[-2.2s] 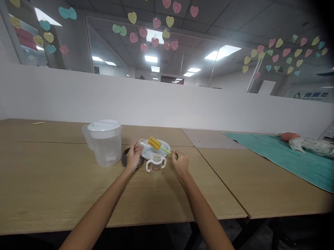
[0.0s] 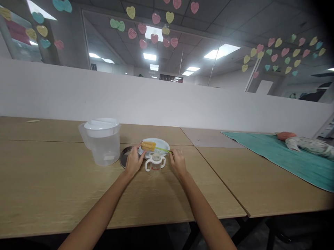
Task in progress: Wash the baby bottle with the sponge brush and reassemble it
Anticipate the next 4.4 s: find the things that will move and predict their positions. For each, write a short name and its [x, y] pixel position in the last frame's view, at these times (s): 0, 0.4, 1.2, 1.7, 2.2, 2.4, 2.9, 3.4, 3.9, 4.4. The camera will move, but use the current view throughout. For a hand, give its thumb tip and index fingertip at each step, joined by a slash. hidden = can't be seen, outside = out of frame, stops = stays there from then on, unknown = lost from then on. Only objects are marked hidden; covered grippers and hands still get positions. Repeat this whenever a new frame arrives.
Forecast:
yellow sponge brush with green handle: [157, 148] [157, 148] [164, 144] [167, 143] [164, 144] [164, 145] [165, 143] [160, 147] [160, 149] [161, 152]
clear dome bottle cap: [143, 147] [141, 148] [130, 152] stops
clear silicone nipple with straw: hidden hidden hidden hidden [151, 145] [151, 146] [152, 143] [141, 145] [133, 153] hidden
left hand: [145, 152]/[142, 144] [145, 151]/[141, 143] [133, 153]/[135, 144] [157, 151]/[158, 149] [152, 149]/[153, 147] [152, 149]/[153, 148] [154, 144]/[153, 144] [142, 144]/[141, 145] [133, 154]/[135, 151] [133, 156]/[136, 152]
right hand: [171, 153]/[168, 153] [172, 153]/[169, 152] [176, 151]/[174, 150] [179, 151]/[177, 150] [174, 153]/[172, 152] [173, 154]/[171, 153] [173, 153]/[172, 152] [172, 155]/[169, 153] [173, 155]/[170, 153] [174, 156]/[172, 156]

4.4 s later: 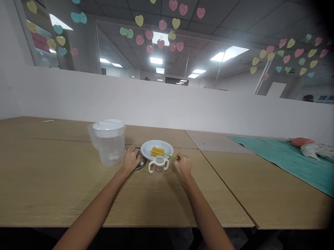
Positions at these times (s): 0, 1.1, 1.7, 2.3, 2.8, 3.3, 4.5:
white screw collar ring: hidden [153, 147] [137, 156] [135, 160] stops
left hand: [137, 157]/[141, 153] [150, 149]/[150, 150] [139, 157]/[137, 154] [138, 158]/[136, 153] [143, 154]/[142, 151] [163, 170]/[161, 159] [159, 168]/[159, 159]

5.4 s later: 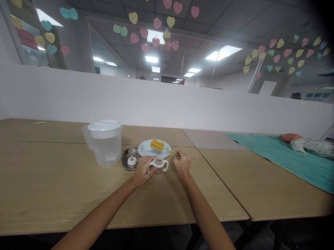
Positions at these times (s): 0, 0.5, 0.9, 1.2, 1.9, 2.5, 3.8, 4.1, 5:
yellow sponge brush with green handle: [164, 149] [164, 149] [164, 148] [164, 148] [164, 144] [159, 153] [180, 143] [181, 149] [170, 163]
baby bottle with white handles: [159, 165] [158, 165] [158, 166] [159, 167] [137, 150] [135, 151] [131, 148] [136, 149] [153, 164]
left hand: [157, 167]/[158, 158] [159, 172]/[158, 157] [160, 173]/[158, 158] [161, 180]/[161, 162] [144, 153]/[137, 143] [138, 153]/[140, 144] [130, 152]/[137, 142] [137, 151]/[136, 141] [157, 171]/[155, 158]
right hand: [177, 156]/[175, 154] [177, 156]/[175, 154] [177, 156]/[175, 154] [177, 156]/[175, 154] [175, 155]/[173, 150] [173, 159]/[169, 156] [189, 152]/[188, 150] [186, 157]/[186, 156] [172, 161]/[170, 163]

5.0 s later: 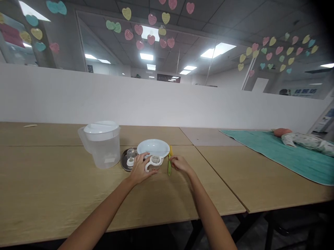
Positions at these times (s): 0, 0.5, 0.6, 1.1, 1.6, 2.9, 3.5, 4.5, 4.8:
thin wire straw brush: [155, 152] [155, 152] [155, 152] [157, 152] [154, 151] [157, 136] [152, 140] [152, 141] [152, 143]
left hand: [156, 171]/[154, 158] [135, 155]/[136, 154] [137, 155]/[138, 156] [140, 159]/[139, 161] [140, 158]/[139, 162] [148, 151]/[148, 149] [149, 156]/[153, 155] [150, 157]/[152, 159] [149, 158]/[152, 158]
right hand: [171, 160]/[169, 162] [166, 152]/[169, 158] [166, 152]/[169, 158] [167, 153]/[169, 158] [167, 152]/[170, 150] [160, 123]/[159, 137] [156, 120]/[154, 139] [151, 123]/[153, 141] [147, 126]/[151, 142]

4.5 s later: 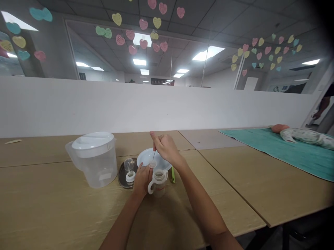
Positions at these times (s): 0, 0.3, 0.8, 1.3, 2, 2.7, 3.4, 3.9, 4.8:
clear silicone nipple with straw: [152, 165] [152, 165] [151, 163] [150, 164] [150, 163] [146, 161] [150, 159] stops
thin wire straw brush: [154, 155] [153, 156] [156, 154] [154, 155] [152, 159] hidden hidden hidden [158, 147]
left hand: [151, 169]/[154, 170] [150, 169]/[153, 169] [151, 166]/[155, 163] [151, 166]/[155, 163] [149, 166]/[153, 169] [149, 162]/[153, 161] [152, 159]/[156, 159] [154, 157]/[156, 159] [154, 156]/[156, 158]
right hand: [150, 132]/[154, 152] [146, 135]/[152, 152] [153, 132]/[156, 150] [150, 135]/[154, 150] [145, 143]/[150, 153] [141, 151]/[144, 157] [144, 146]/[149, 153] [148, 149]/[151, 150] [163, 134]/[165, 145]

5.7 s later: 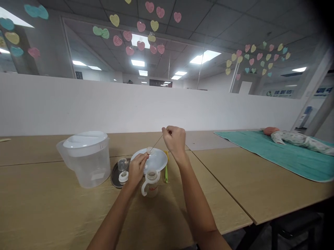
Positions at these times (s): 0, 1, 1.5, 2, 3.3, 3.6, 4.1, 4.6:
white screw collar ring: [124, 177] [124, 177] [124, 177] hidden [128, 170] [127, 170] [128, 170] [127, 164]
clear silicone nipple with straw: [148, 152] [145, 161] [142, 160] [149, 162] [149, 154] [149, 155] [151, 164] [151, 174]
thin wire straw brush: [156, 143] [158, 155] hidden hidden [143, 165] [143, 165] [143, 165] hidden
left hand: [147, 157]/[151, 156] [145, 163]/[148, 163] [144, 163]/[145, 162] [128, 171]/[128, 170] [126, 167]/[125, 168] [125, 167]/[123, 169] [125, 167]/[125, 166] [123, 164]/[123, 162]
right hand: [165, 129]/[164, 139] [167, 148]/[169, 153] [142, 162]/[140, 159] [153, 168]/[151, 164] [147, 151]/[149, 155] [146, 152]/[147, 156] [150, 166]/[151, 166] [144, 169]/[138, 155]

